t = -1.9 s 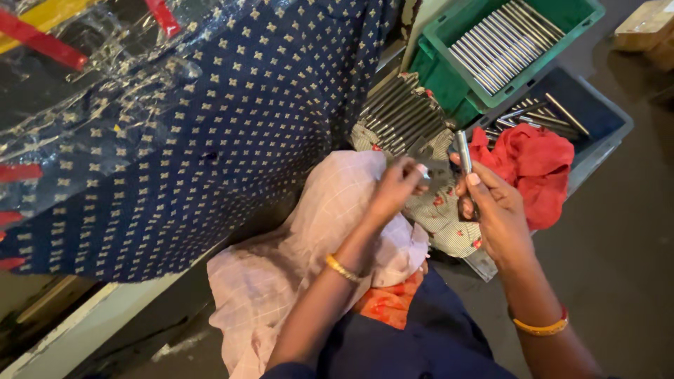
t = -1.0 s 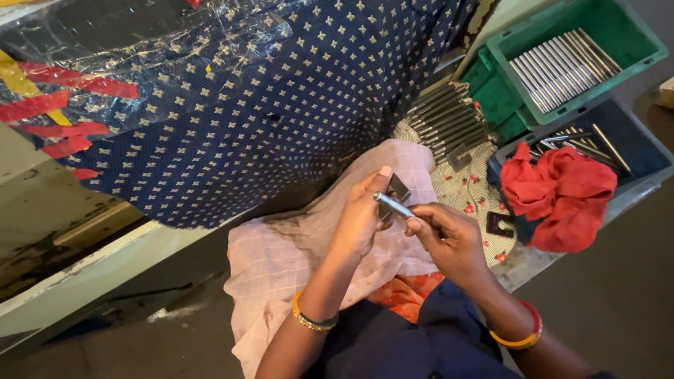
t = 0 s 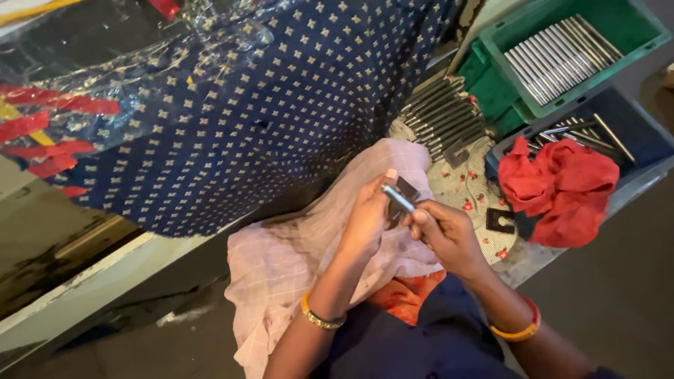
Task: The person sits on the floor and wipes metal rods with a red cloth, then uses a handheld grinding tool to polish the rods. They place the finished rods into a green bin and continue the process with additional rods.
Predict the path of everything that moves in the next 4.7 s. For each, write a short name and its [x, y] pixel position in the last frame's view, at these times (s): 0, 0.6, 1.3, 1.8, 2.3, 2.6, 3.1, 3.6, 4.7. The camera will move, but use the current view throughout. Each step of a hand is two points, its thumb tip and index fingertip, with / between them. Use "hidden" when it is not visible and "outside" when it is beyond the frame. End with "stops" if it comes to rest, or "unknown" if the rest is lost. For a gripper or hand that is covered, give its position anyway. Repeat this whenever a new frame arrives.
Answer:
shiny steel rod: [401, 201] [525, 173] [549, 183] [524, 161] [436, 200] [401, 215] [399, 215] [412, 215] [591, 39]
square metal snap gauge: [401, 199] [483, 194] [478, 192] stops
small slotted steel gauge: [456, 155] [456, 155] [462, 169] [476, 151] [403, 185] [389, 197] [389, 203] [398, 198] [484, 202]
left hand: [385, 172]/[396, 193] [475, 192]/[469, 190] [459, 169]/[460, 171] [462, 160]/[459, 158] [396, 167]/[407, 181] [384, 176]/[401, 192] [384, 177]/[402, 198] [387, 174]/[400, 190] [481, 184]/[483, 179]
right hand: [419, 215]/[410, 226] [521, 191]/[531, 183] [553, 189]/[542, 176] [541, 190]/[531, 173] [446, 211]/[435, 205] [411, 223]/[408, 219] [410, 221]/[401, 228] [421, 222]/[412, 234] [594, 61]/[594, 39]

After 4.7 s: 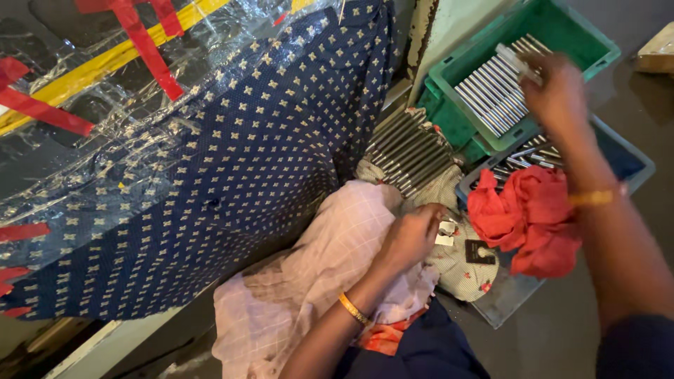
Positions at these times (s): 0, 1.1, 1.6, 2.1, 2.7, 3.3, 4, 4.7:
shiny steel rod: [519, 64] [535, 62] [520, 79] stops
dark steel rod: hidden hidden hidden hidden hidden hidden [429, 164] [360, 184]
left hand: [438, 217]/[440, 210] [435, 212]/[441, 207] [345, 242]/[359, 240] [257, 291]/[272, 288] [253, 297]/[267, 295] [259, 301]/[272, 299] stops
right hand: [525, 84]/[522, 64] [531, 68]/[531, 53] [475, 143]/[471, 132] [392, 190]/[404, 170] [427, 174]/[446, 154] [421, 166]/[436, 152] [422, 165]/[442, 149] [354, 194]/[352, 182]

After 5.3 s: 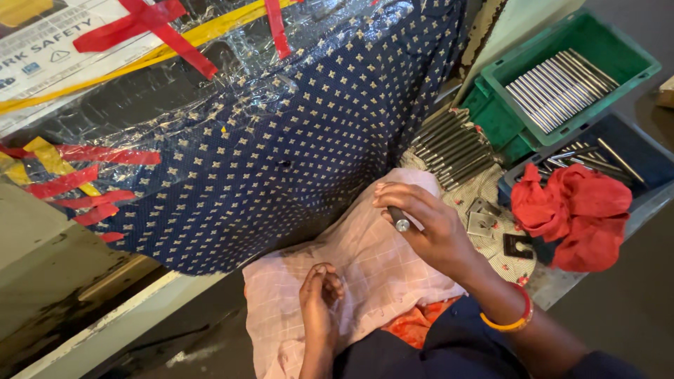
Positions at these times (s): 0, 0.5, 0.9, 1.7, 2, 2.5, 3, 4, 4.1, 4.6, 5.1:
dark steel rod: [398, 218] [400, 228] [401, 221] [436, 165] outside outside outside outside outside outside outside
left hand: [320, 272]/[331, 269] [326, 272]/[337, 271] [325, 272]/[337, 271] [322, 269]/[334, 268] [316, 273]/[329, 271] [284, 195]/[301, 197] outside outside outside outside outside
right hand: [387, 218]/[379, 200] [386, 229]/[379, 209] [409, 215]/[392, 211] [417, 128]/[389, 142] outside outside outside outside outside outside outside

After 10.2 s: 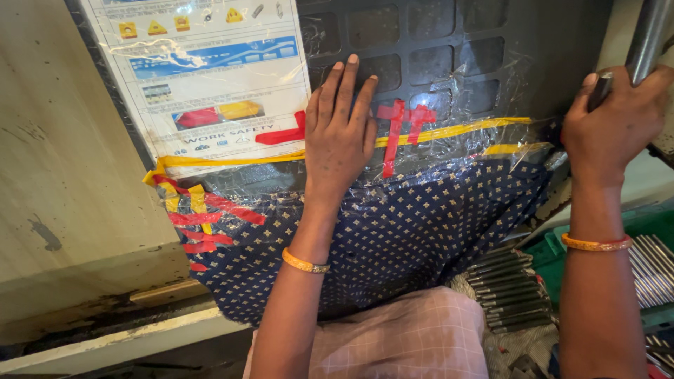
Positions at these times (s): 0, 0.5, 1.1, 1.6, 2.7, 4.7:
right hand: [596, 97]/[603, 100] [597, 98]/[606, 100] [597, 97]/[606, 101] [595, 99]/[603, 101] [597, 89]/[613, 85] [597, 88]/[611, 87]

